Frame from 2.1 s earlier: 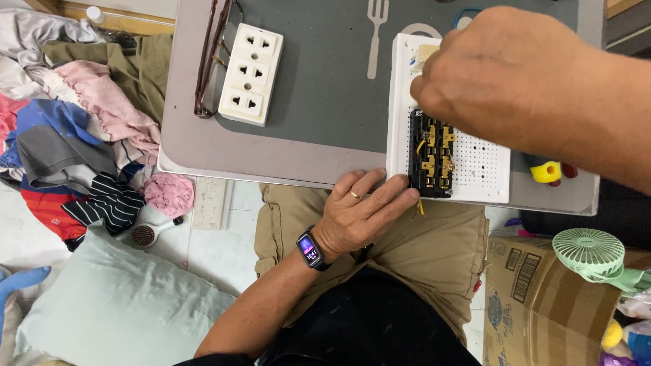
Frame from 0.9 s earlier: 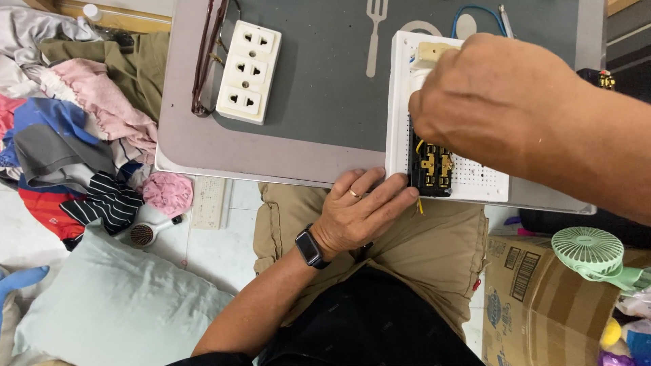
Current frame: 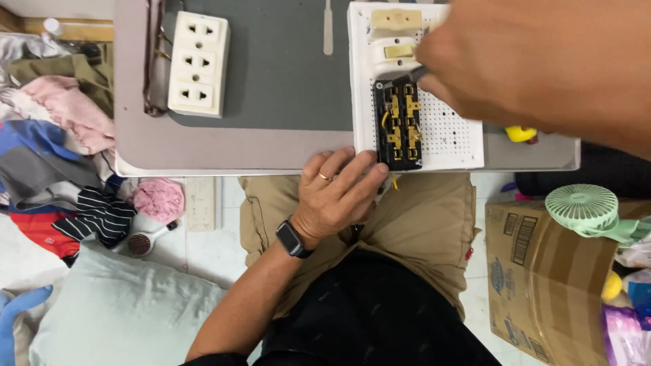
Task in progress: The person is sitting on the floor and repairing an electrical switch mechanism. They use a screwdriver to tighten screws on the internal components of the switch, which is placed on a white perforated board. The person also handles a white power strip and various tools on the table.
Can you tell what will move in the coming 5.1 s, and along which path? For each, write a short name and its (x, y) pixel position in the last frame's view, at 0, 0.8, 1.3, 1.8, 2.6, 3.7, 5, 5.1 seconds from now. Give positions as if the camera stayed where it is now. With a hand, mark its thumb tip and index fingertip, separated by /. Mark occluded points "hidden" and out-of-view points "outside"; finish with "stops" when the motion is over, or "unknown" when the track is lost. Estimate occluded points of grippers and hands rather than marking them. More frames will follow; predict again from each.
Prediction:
small black screwdriver: (416, 74) (458, 160) (448, 158) (442, 159) (434, 160) (430, 162) stops
left hand: (370, 176)/(382, 168) (372, 176)/(385, 170) (370, 175)/(385, 169) (371, 177)/(386, 169) (375, 178)/(388, 172) (390, 184)/(383, 163) (438, 163)/(430, 156) (434, 177)/(416, 133)
right hand: (457, 63)/(492, 81) (478, 159)/(525, 166) (500, 151)/(506, 174) (495, 148)/(497, 174) (484, 141)/(478, 143) (514, 162)/(487, 176) (457, 179)/(503, 180) (496, 170)/(496, 193)

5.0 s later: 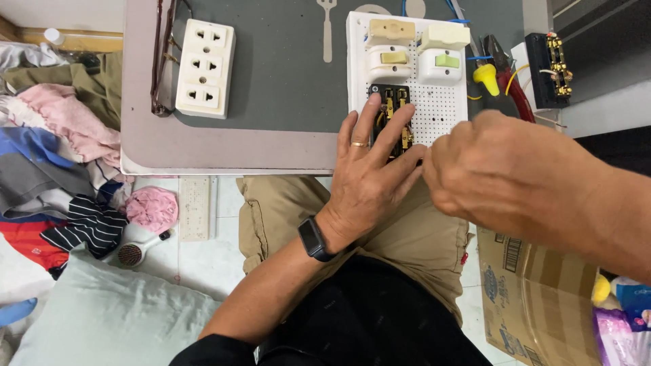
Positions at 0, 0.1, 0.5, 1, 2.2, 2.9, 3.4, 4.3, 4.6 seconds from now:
left hand: (426, 159)/(419, 152) (423, 173)/(406, 130) (387, 169)/(369, 144) (387, 169)/(369, 146) (388, 168)/(369, 148) (389, 169)/(369, 147) (387, 169)/(382, 152) (386, 166)/(374, 156) (386, 167)/(376, 154)
right hand: (444, 172)/(486, 172) (480, 165)/(480, 185) (455, 153)/(488, 157) (444, 152)/(462, 170) (482, 160)/(488, 177) (484, 152)/(477, 171) (492, 150)/(485, 174) (496, 150)/(488, 168) (486, 140)/(484, 169)

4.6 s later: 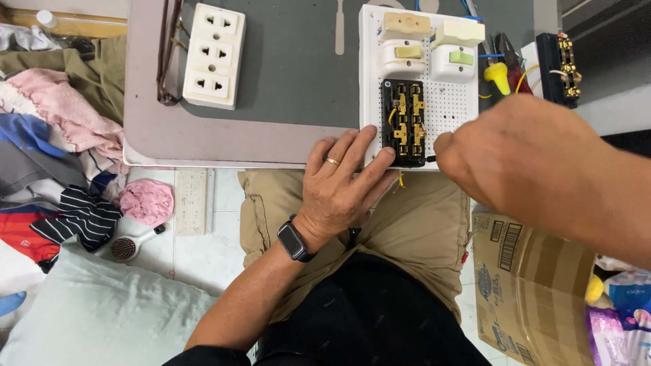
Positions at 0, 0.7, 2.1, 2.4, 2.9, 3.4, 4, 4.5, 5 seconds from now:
small black screwdriver: (432, 159) (450, 157) (429, 161) (453, 139) (418, 74) hidden hidden hidden (409, 75)
right hand: (498, 141)/(495, 170) (461, 164)/(470, 135) (506, 157)/(487, 172) (457, 152)/(513, 140) (433, 77)/(461, 76) (451, 62)/(441, 81) (455, 62)/(458, 81) (452, 51)/(447, 64) (437, 57)/(460, 65)

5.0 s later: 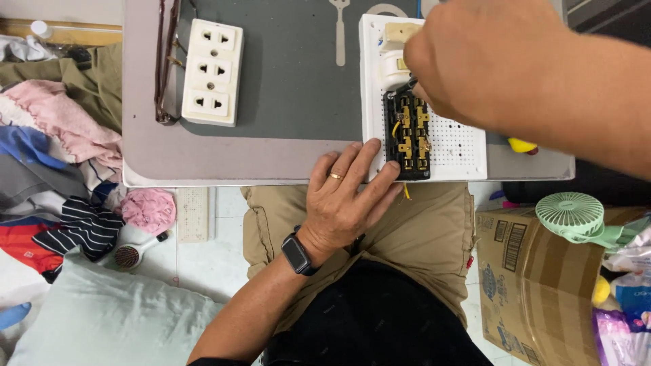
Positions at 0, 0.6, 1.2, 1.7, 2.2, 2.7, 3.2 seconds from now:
small black screwdriver: (410, 84) (400, 194) (394, 259) (385, 250) (384, 249) (377, 248) (371, 248)
white three-socket power strip cover: (213, 72) (213, 72) (213, 72) (213, 72) (208, 66) (247, 80) (281, 91)
left hand: (402, 180)/(393, 168) (402, 180)/(394, 166) (432, 192)/(427, 116) (442, 190)/(441, 91) (265, 97)/(251, 68) (285, 115)/(279, 82) (306, 149)/(305, 48)
right hand: (438, 66)/(462, 74) (446, 65)/(452, 86) (397, 269)/(391, 275) (393, 259)/(374, 252) (391, 255)/(372, 245) (384, 256)/(365, 250) (382, 258)/(374, 244)

